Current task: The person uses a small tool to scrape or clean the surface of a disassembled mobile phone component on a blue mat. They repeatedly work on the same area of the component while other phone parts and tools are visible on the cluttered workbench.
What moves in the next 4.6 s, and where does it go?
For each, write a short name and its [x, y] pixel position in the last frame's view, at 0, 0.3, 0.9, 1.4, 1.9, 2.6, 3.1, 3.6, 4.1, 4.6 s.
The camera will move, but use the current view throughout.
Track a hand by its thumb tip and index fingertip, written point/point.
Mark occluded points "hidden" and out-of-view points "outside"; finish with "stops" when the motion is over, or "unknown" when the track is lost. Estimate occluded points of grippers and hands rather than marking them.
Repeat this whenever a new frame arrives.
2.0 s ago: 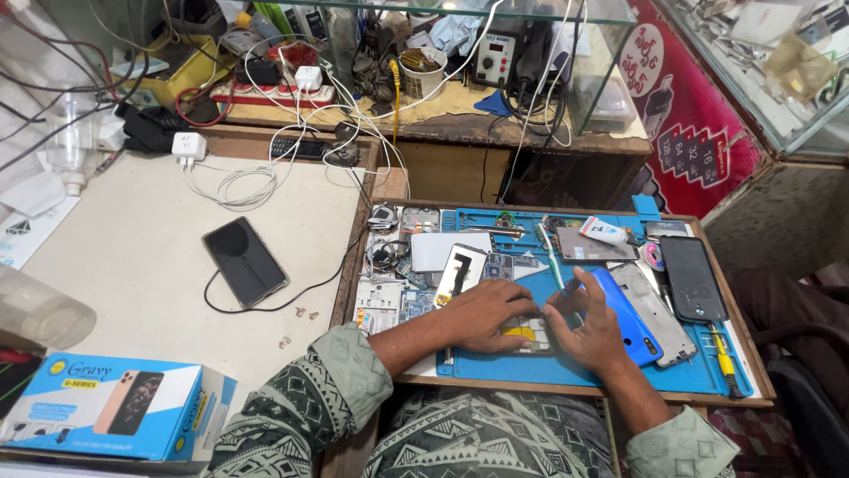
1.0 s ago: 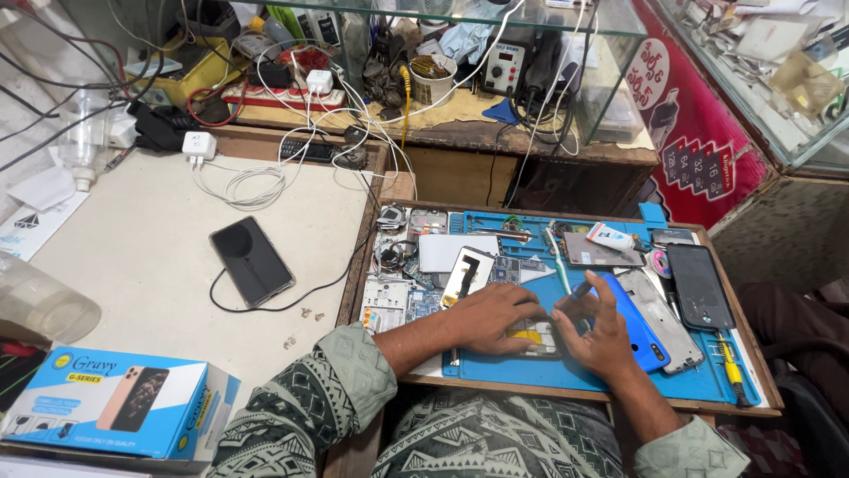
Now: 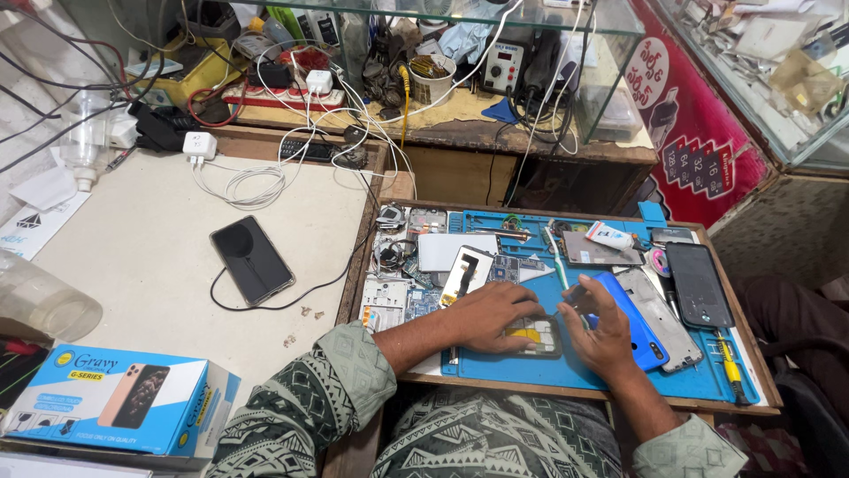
right hand: [561, 309]/[584, 276] [560, 307]/[583, 277] [559, 302]/[577, 273] [561, 302]/[573, 270] [556, 308]/[566, 277] [562, 303]/[569, 273] [552, 306]/[566, 272] [553, 305]/[573, 272] stops

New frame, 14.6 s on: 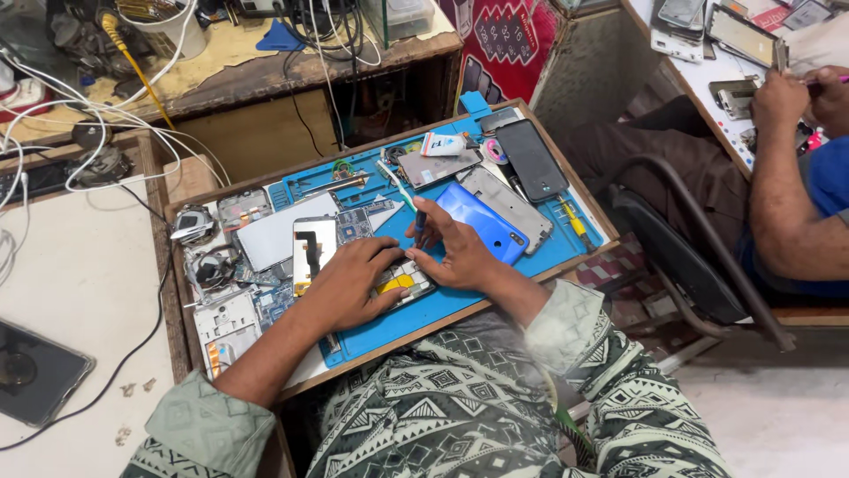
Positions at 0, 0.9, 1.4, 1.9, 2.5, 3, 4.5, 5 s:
opened phone with yellow label: [393, 287] [378, 294] [380, 298] [379, 297] [381, 297] [380, 299] [378, 301] [397, 292]
right hand: [412, 257]/[419, 198] [418, 243]/[425, 197] [419, 244]/[427, 194] [417, 251]/[428, 193] [417, 252]/[428, 190] [429, 235]/[426, 201] [418, 246]/[430, 206] [409, 257]/[415, 216]

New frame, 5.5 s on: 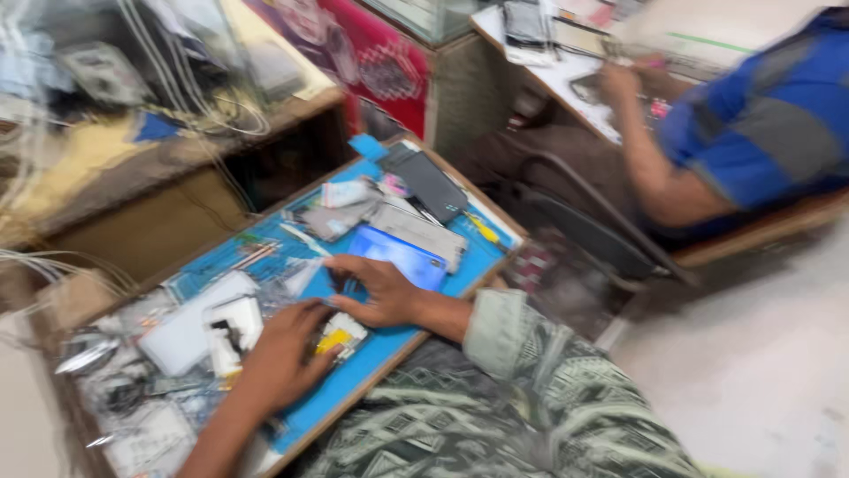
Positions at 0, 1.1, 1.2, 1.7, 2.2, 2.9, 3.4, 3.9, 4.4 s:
small dark precision screwdriver: [336, 279] [347, 261] [347, 260] [347, 263] [351, 261] [344, 268] [341, 277] [349, 284] [353, 278]
left hand: [347, 353]/[338, 306] [344, 346]/[334, 305] [345, 345]/[334, 307] [348, 347]/[336, 308] [327, 305]/[314, 278] [299, 256]/[248, 233] [333, 307]/[309, 267] [368, 374]/[351, 326] [365, 377]/[351, 327]
right hand: [341, 307]/[333, 264] [349, 288]/[347, 240] [347, 289]/[346, 238] [350, 290]/[345, 240] [349, 285]/[349, 236] [345, 294]/[335, 246] [346, 298]/[335, 256] [348, 297]/[342, 260] [352, 295]/[349, 258]

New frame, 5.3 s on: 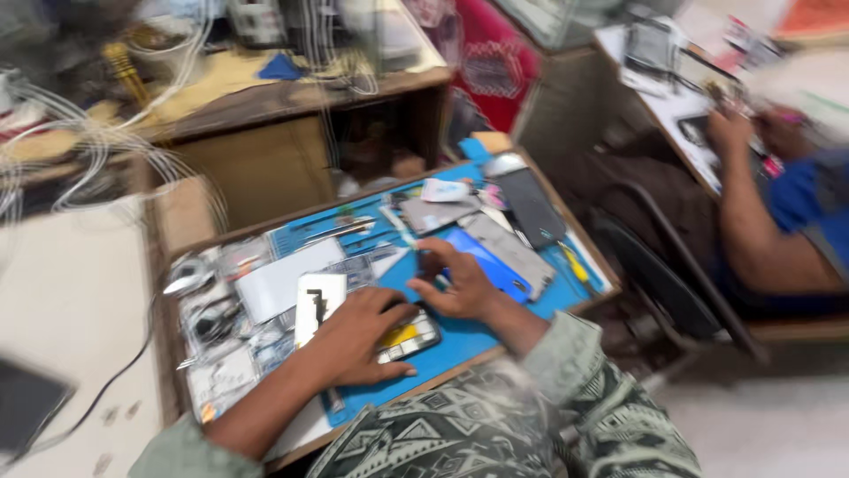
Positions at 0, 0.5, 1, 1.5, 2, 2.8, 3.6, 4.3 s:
small dark precision screwdriver: [423, 263] [406, 260] [407, 257] [419, 257] stops
phone display panel with black flex cable: [320, 309] [320, 309] [320, 309] [320, 309] [320, 313] [320, 320] [306, 305] [332, 282]
white rectangular backlight sheet: [287, 280] [287, 280] [287, 280] [287, 280] [272, 282] [269, 275] [282, 269] [282, 269]
blue circuit board: [359, 270] [359, 270] [359, 270] [359, 270] [357, 278] [354, 259] [350, 249] [350, 249]
left hand: [407, 373]/[411, 311] [408, 361]/[407, 309] [404, 353]/[398, 309] [421, 353]/[404, 309] [363, 277]/[353, 258] [355, 299]/[351, 255] [378, 318]/[369, 320] [369, 312]/[384, 299]
right hand: [414, 287]/[420, 242] [400, 285]/[404, 240] [400, 282]/[402, 239] [415, 274]/[421, 234] stops

